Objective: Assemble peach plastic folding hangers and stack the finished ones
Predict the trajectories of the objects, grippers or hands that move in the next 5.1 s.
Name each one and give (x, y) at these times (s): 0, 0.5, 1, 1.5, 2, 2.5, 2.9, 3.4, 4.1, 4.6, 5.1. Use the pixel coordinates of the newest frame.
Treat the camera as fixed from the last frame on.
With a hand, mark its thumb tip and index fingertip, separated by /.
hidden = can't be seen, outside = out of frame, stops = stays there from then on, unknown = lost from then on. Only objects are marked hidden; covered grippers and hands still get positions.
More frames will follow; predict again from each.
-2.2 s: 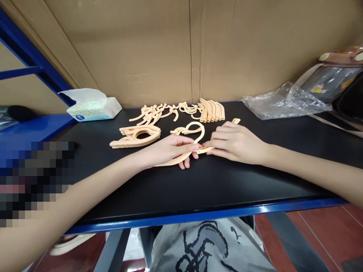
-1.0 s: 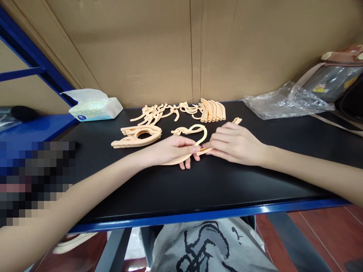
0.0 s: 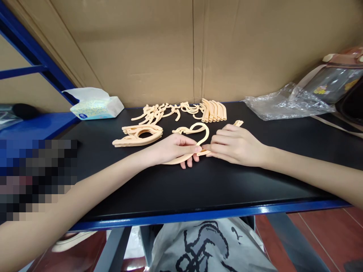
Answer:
peach folding hanger with hook: (200, 151) (199, 151) (200, 150) (199, 146) (199, 147) (202, 142) (206, 143) (211, 141) (210, 140) stops
left hand: (204, 150)/(202, 160) (205, 149)/(201, 160) (206, 150)/(200, 158) (201, 145)/(199, 156) (202, 145)/(199, 155) (207, 156)/(203, 156) (211, 163)/(200, 164) (207, 167)/(204, 162) (201, 156)/(205, 151) (203, 158)/(208, 145) (203, 157)/(204, 138)
right hand: (209, 153)/(208, 148) (209, 155)/(206, 149) (209, 155)/(204, 146) (211, 149)/(207, 140) (210, 148)/(210, 143) (211, 144)/(209, 138) (212, 147)/(204, 145) (210, 142)/(214, 142) (220, 135)/(212, 137) (222, 133)/(215, 135) (221, 133)/(214, 134)

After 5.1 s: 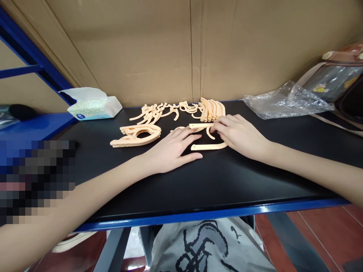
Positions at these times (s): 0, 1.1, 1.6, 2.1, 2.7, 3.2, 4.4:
peach folding hanger with hook: (210, 137) (218, 135) (217, 133) (212, 139) (214, 142) stops
small curved peach clip piece: hidden (194, 147) (203, 163) (206, 168) (206, 168) (207, 168) (208, 162)
small curved peach clip piece: hidden (198, 151) (204, 170) (205, 176) (205, 176) (206, 174) (208, 165)
left hand: (202, 157)/(203, 137) (199, 148)/(196, 148) (204, 155)/(206, 160) (198, 152)/(202, 148) (207, 169)/(209, 161) (207, 180)/(203, 171) (206, 167)/(205, 168)
right hand: (220, 132)/(213, 133) (229, 130)/(222, 133) (228, 130)/(222, 132) (223, 134)/(219, 135) (226, 134)/(222, 138) (213, 144)/(211, 140) (210, 153)/(207, 149)

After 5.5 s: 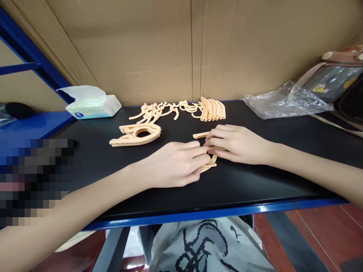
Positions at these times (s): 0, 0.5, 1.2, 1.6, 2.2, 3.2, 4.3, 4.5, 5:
left hand: (204, 166)/(206, 165) (204, 166)/(206, 165) (202, 166)/(205, 165) (205, 165)/(201, 163) (206, 164)/(201, 163) (203, 164)/(202, 162) (203, 164)/(203, 159) (203, 164)/(203, 159) (207, 173)/(202, 164)

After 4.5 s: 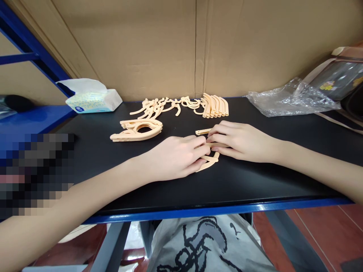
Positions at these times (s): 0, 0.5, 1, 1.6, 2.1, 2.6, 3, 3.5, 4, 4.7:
small curved peach clip piece: (207, 159) (207, 161) (208, 162) (209, 152) (206, 156) (207, 153) (205, 154) (202, 151) stops
left hand: (204, 161)/(204, 156) (209, 171)/(204, 161) (210, 165)/(204, 162) (211, 155)/(203, 155) (207, 162)/(199, 160) (208, 156)/(199, 157) (206, 157)/(197, 157) (203, 154)/(193, 155) (201, 152)/(190, 154) (202, 153)/(190, 155)

